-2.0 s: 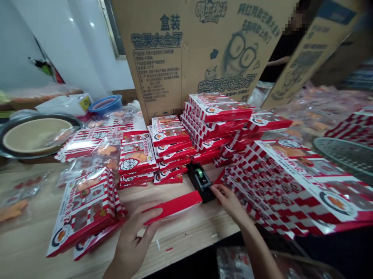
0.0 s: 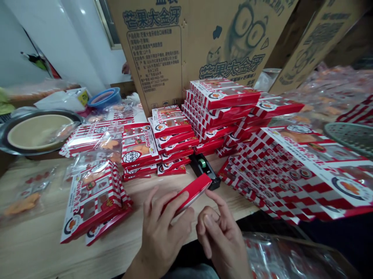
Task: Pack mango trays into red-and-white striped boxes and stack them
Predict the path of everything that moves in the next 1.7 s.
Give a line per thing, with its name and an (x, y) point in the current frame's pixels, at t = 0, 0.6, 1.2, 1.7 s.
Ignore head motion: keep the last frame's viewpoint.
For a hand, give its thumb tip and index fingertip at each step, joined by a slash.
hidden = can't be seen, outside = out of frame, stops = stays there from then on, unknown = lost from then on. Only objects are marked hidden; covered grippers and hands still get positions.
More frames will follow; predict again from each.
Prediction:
red-and-white striped mango box: (189, 195) (194, 191) (190, 190) (65, 188)
left hand: (187, 210)/(193, 211) (182, 206)/(189, 201) (182, 202)/(190, 189) (71, 240)/(73, 228)
right hand: (206, 212)/(204, 192) (191, 199)/(196, 212) (186, 196)/(191, 212) (133, 195)/(133, 189)

